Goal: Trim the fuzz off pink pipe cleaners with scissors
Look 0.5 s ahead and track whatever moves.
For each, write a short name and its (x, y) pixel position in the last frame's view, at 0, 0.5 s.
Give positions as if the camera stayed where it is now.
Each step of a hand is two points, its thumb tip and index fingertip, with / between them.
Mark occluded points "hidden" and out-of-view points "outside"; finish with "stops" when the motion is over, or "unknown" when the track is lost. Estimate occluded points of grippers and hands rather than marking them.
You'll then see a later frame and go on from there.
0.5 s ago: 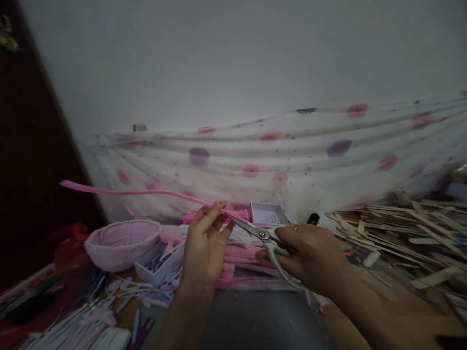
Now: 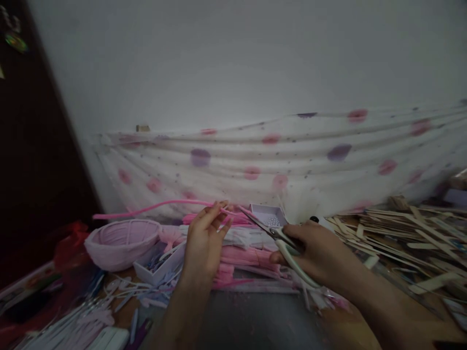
scissors with pale green handles: (276, 235) (283, 253)
pink pipe cleaner: (171, 202) (158, 198)
left hand: (218, 202)/(219, 207) (196, 199)/(197, 203)
right hand: (270, 253)/(292, 253) (289, 266)/(293, 250)

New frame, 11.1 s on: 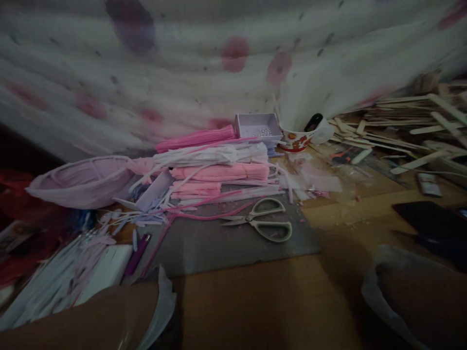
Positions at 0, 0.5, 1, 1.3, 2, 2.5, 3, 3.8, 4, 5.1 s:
scissors with pale green handles: (255, 220) (255, 220) (257, 218) (294, 208) (318, 84) (360, 65) (286, 128) (272, 149) (269, 147) (266, 144)
pink pipe cleaner: (182, 215) hidden hidden hidden (188, 162) (200, 156) (152, 127) (133, 130) (148, 134) (170, 143)

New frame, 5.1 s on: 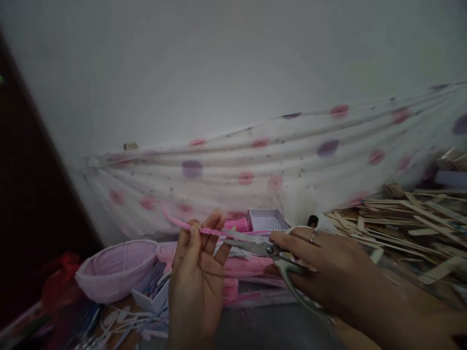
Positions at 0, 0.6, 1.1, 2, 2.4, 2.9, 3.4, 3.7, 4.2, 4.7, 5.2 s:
scissors with pale green handles: (273, 251) (275, 252) (293, 244) (293, 239) (298, 237) (291, 244) (291, 254) (295, 239) (298, 232) (312, 230) (305, 236)
pink pipe cleaner: (191, 227) (191, 226) (179, 223) (196, 234) (199, 259) (116, 242) (102, 232) (145, 243) (155, 262) (186, 262) (133, 241)
left hand: (197, 227)/(198, 226) (197, 225)/(198, 226) (198, 221)/(202, 226) (250, 235)/(248, 235) (255, 237)/(253, 236) (208, 225)/(204, 227) (212, 226)/(216, 228) (248, 239)/(248, 239) (254, 239)/(255, 242) (256, 242)/(256, 247) (215, 224)/(219, 228)
right hand: (289, 254)/(272, 241) (284, 258)/(271, 244) (283, 262)/(280, 236) (268, 253)/(273, 237) (274, 242)/(278, 226) (280, 266)/(275, 229) (272, 262)/(270, 239) (266, 253)/(271, 238) (270, 250)/(275, 229) (284, 239)/(281, 226) (277, 244)/(277, 226)

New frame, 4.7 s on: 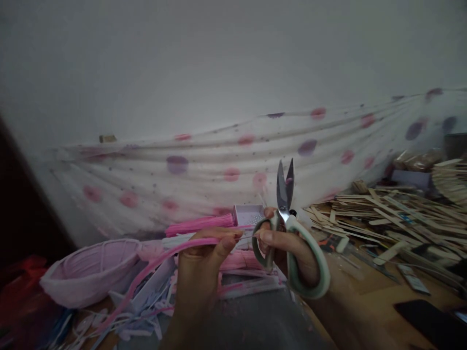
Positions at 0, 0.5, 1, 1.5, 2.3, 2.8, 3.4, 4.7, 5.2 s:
scissors with pale green handles: (285, 222) (280, 227) (259, 242) (260, 242) (259, 241) (259, 241) stops
pink pipe cleaner: (164, 257) (106, 238) (70, 268) (79, 267) (93, 260) (96, 256) (110, 250) (97, 252) (95, 254)
left hand: (235, 235)/(235, 240) (196, 219)/(201, 223) (201, 223)/(200, 237) (204, 224)/(200, 240) (211, 226)/(204, 240) (211, 225)/(203, 241) (208, 226)/(206, 237) (209, 227)/(205, 242) (207, 226)/(204, 241)
right hand: (261, 230)/(260, 219) (255, 236)/(257, 219) (270, 240)/(248, 223) (266, 240)/(251, 223) (263, 240)/(250, 224) stops

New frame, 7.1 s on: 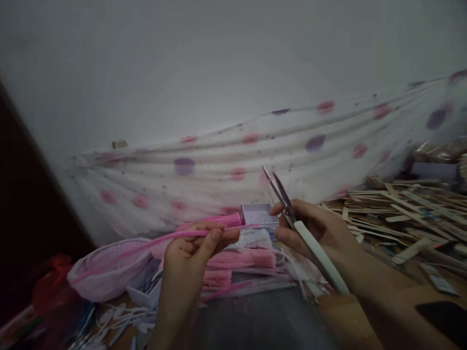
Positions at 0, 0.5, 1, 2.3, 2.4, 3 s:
scissors with pale green handles: (295, 222) (285, 230) (284, 236) (267, 246) (268, 246) (279, 239)
pink pipe cleaner: (161, 240) (190, 254) (189, 234) (127, 239) (142, 240) (160, 233)
left hand: (222, 225)/(222, 230) (243, 234)/(239, 238) (237, 229)/(240, 232) (225, 230)/(219, 236) (222, 229)/(218, 232) (222, 224)/(222, 230)
right hand: (270, 232)/(270, 219) (257, 242)/(263, 224) (259, 238)/(263, 227) (259, 256)/(256, 228) (260, 253)/(257, 231) (267, 252)/(266, 219)

